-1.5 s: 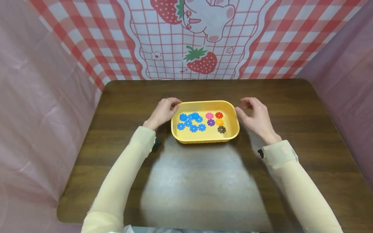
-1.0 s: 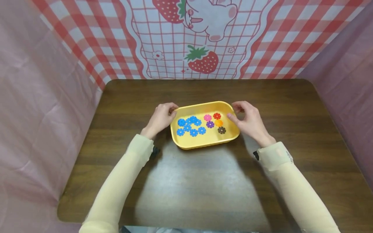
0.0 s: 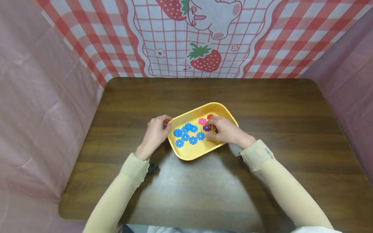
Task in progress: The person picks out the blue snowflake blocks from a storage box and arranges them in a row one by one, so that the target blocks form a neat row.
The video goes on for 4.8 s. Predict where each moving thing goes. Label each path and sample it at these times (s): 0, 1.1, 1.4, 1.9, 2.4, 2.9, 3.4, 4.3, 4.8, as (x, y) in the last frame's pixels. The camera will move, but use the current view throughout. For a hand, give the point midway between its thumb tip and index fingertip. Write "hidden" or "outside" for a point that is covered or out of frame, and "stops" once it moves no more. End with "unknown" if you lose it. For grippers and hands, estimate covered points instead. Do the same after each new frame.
yellow plastic storage box: (202, 131) (195, 135) stops
blue snowflake block: (200, 136) (193, 140) (197, 132) (218, 125) (240, 129) (238, 139) (236, 143) stops
left hand: (175, 122) (166, 130) stops
right hand: (209, 132) (197, 140) (199, 134) (218, 129) (239, 131) (239, 140) (236, 144) (241, 136) (237, 120)

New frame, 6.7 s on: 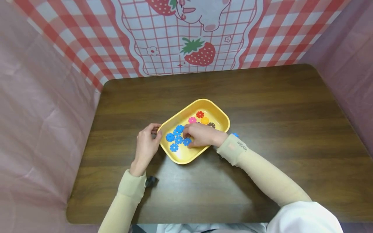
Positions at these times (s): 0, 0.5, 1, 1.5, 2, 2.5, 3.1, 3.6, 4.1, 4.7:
blue snowflake block: (187, 142) (188, 141) (198, 128) (228, 120) (243, 129) (244, 135) stops
right hand: (189, 143) (190, 141) (201, 130) (229, 123) (245, 130) (247, 136) (245, 137) (244, 137) (246, 130) (226, 114)

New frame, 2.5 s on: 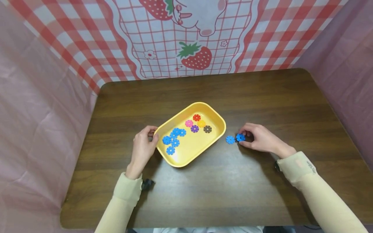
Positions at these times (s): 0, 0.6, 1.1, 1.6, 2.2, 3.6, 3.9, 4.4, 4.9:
right hand: (243, 138) (241, 140) (240, 139) (242, 133) (222, 117) (181, 130) (180, 131) (180, 132) (182, 128)

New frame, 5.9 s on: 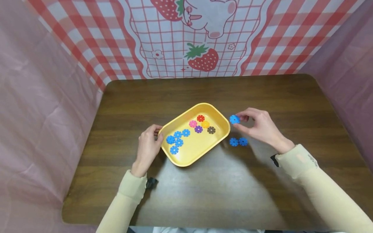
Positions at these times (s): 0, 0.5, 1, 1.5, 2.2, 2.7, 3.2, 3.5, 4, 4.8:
blue snowflake block: (234, 120) (253, 134) (253, 139) stops
right hand: (238, 122) (257, 136) (257, 141) (256, 142) (252, 134) (223, 123) (198, 124) (192, 128) (188, 132) (188, 134)

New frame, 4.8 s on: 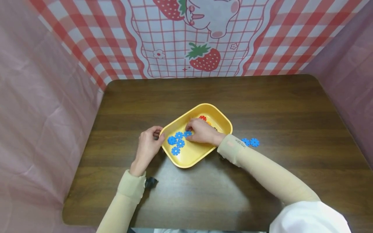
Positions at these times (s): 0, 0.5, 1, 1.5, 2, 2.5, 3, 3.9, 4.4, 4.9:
blue snowflake block: (188, 134) (189, 132) (201, 128) (227, 124) (258, 131) (266, 140) (265, 142) stops
right hand: (189, 134) (191, 132) (201, 129) (228, 126) (259, 133) (267, 141) (266, 143) (266, 140) (250, 133) (222, 130)

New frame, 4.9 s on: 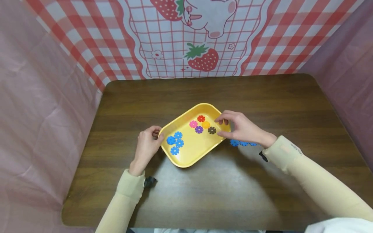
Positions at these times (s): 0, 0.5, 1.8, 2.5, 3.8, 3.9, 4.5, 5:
blue snowflake block: (175, 151) (175, 151) (175, 151) (175, 150) (207, 131) (211, 130) (248, 127) (268, 135)
right hand: (220, 129) (198, 131) (178, 151) (179, 149) (211, 133) (215, 132) (251, 130) (271, 137)

